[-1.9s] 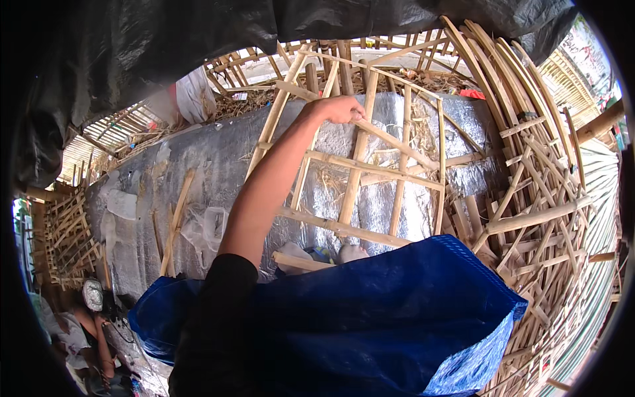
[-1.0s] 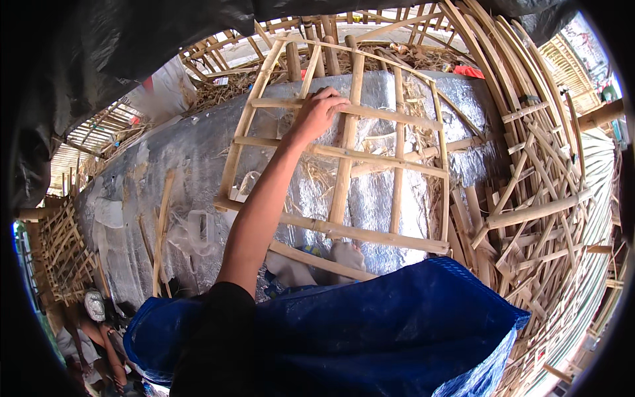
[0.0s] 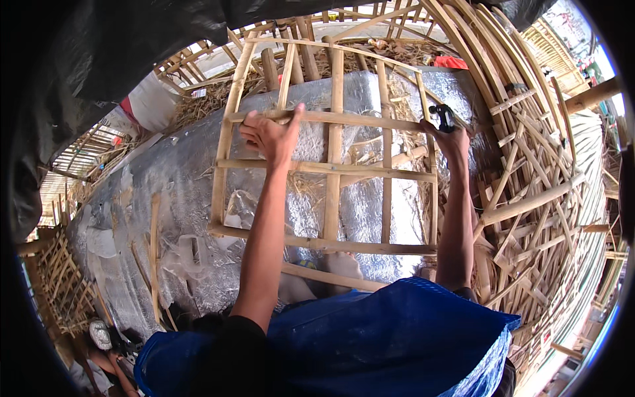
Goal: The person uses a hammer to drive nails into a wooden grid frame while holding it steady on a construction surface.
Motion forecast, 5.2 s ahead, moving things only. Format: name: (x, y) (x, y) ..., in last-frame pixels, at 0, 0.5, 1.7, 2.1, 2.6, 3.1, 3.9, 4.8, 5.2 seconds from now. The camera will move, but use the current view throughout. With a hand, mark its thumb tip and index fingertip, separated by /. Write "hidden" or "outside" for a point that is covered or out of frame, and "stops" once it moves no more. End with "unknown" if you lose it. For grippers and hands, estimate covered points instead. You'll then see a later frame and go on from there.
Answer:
black claw hammer: (443, 119) (395, 297) (404, 116) (409, 116) (410, 135) (424, 141) (419, 147) (412, 158) (414, 151)
longer bamboo slat: (332, 118) (340, 116) (155, 119) (180, 147) (182, 230) (196, 188) stops
shorter bamboo slat: (337, 280) (337, 280) (313, 131) (313, 130) (316, 128) (338, 109) (325, 143) (315, 144) (318, 145)
left hand: (308, 109)/(254, 112) (324, 116)/(300, 97) (137, 159)/(130, 164) (172, 166)/(162, 183) (190, 143)/(180, 157) (219, 151)/(218, 162) (266, 137)/(232, 138) (261, 133)/(259, 138) (263, 133)/(260, 137)
right hand: (424, 124)/(443, 133) (385, 299)/(391, 295) (391, 127)/(395, 113) (394, 125)/(397, 111) (397, 144)/(402, 133) (408, 143)/(414, 136) (402, 150)/(403, 138) (394, 163)/(400, 152) (395, 157)/(402, 150)

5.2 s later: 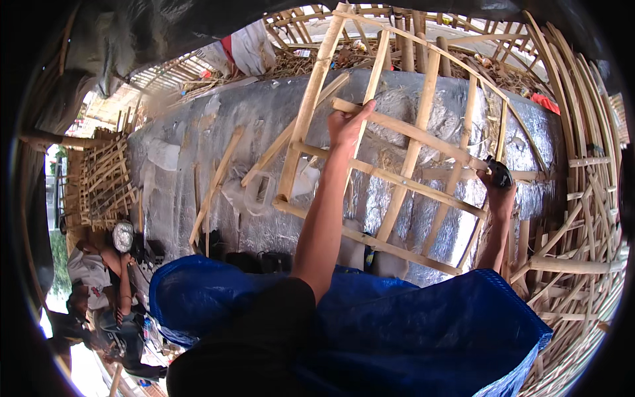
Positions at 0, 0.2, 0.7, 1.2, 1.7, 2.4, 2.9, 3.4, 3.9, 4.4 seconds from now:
black claw hammer: (498, 174) (505, 165) (500, 152) (501, 169) (489, 169) (497, 173) (524, 158) (419, 105) (423, 104) (418, 108)
shorter bamboo slat: (417, 134) (419, 133) (411, 132) (420, 133) (413, 125) (433, 127) (441, 124) (412, 119) (435, 124) (432, 127)
left hand: (373, 103)/(367, 106) (373, 107)/(366, 111) (364, 108)/(358, 120) (369, 108)/(366, 126) (371, 109)/(365, 123) (392, 106)/(390, 127) (391, 111)/(376, 121) (394, 114)/(364, 114) (312, 109)/(303, 113) (256, 193)/(255, 187)
right hand: (481, 173)/(488, 169) (488, 162)/(496, 152) (480, 153)/(495, 163) (483, 156)/(489, 159) (480, 142)/(478, 142) (494, 145)/(488, 151) (516, 140)/(518, 143) (408, 115)/(419, 106) (410, 117)/(418, 112) (407, 122)/(414, 113)

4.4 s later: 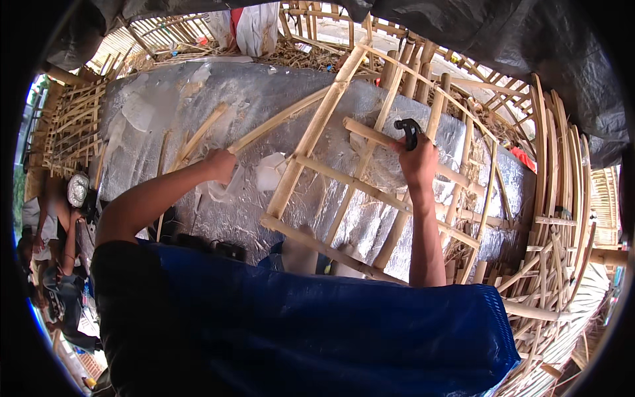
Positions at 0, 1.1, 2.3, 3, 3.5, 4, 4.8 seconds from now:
left hand: (222, 179)/(222, 172) (381, 128)/(371, 130) (378, 133)/(374, 130) (376, 133)/(376, 130) stops

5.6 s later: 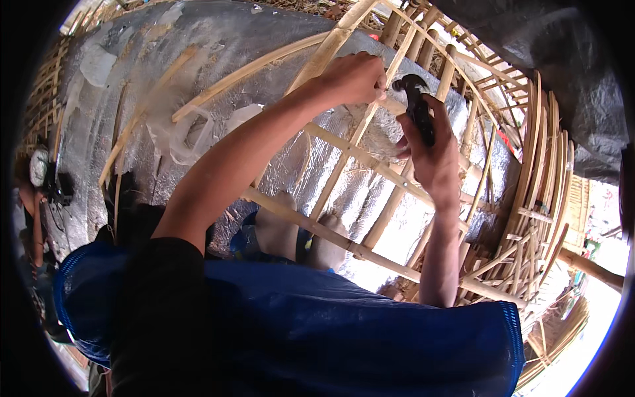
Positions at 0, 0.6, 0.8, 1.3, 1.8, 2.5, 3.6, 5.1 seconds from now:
black claw hammer: (419, 107) (427, 110) (432, 113) (434, 115) (441, 110) (419, 108) (418, 88) (444, 120)
right hand: (406, 119)/(416, 98) (412, 121)/(427, 100) (413, 126)/(429, 106) (413, 123)/(430, 103) (424, 118)/(441, 101) (406, 121)/(422, 96) (391, 92)/(414, 82) (428, 129)/(444, 128)

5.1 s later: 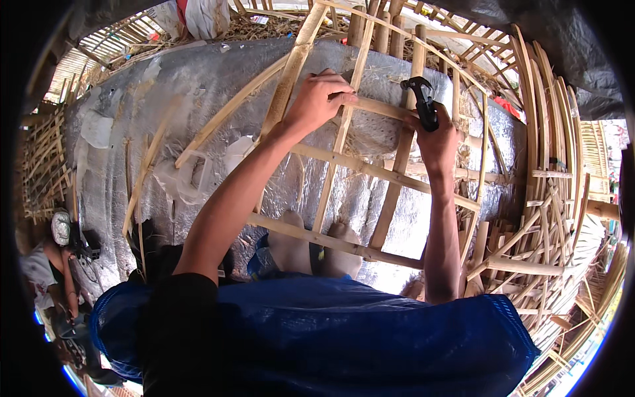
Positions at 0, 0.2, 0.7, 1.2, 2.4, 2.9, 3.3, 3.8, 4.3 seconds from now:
black claw hammer: (424, 102) (423, 102) (423, 106) (423, 105) (401, 96) (399, 100) (374, 107) (396, 94) (389, 107)
right hand: (409, 116)/(426, 110) (409, 116)/(425, 109) (409, 117)/(424, 110) (411, 121)/(426, 109) (389, 116)/(404, 89) (388, 119)/(402, 91) (381, 121)/(389, 91) (389, 109)/(404, 81) (389, 118)/(398, 93)

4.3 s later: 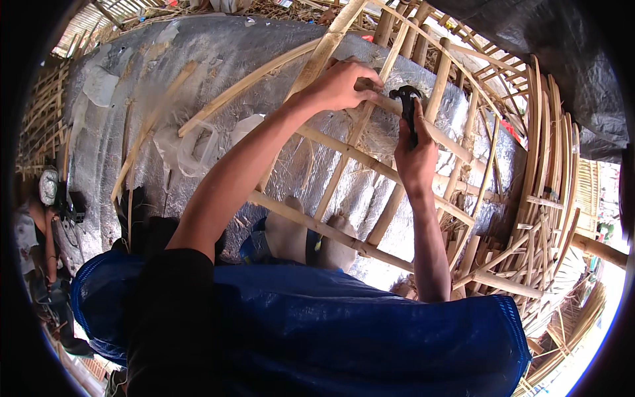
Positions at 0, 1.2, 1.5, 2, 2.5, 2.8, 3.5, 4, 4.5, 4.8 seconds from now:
black claw hammer: (409, 111) (424, 109) (407, 107) (436, 106) (435, 112) (432, 104) (418, 102) (423, 102) (412, 95) (397, 111)
shorter bamboo slat: (426, 126) (418, 119) (423, 124) (417, 118) (417, 120) (416, 118) (415, 117) (414, 116) (416, 115) (421, 118)
left hand: (373, 94)/(376, 82) (370, 93)/(347, 88) (371, 94)/(349, 89) (371, 94)/(348, 89) (372, 94)/(348, 89) (373, 92)/(348, 88) (374, 94)/(351, 89) stops
right hand: (407, 122)/(419, 99) (419, 120)/(431, 102) (406, 122)/(419, 99) (413, 122)/(426, 99) (416, 122)/(428, 102) (410, 118)/(425, 94) (415, 119)/(425, 95) (422, 119)/(435, 91) stops

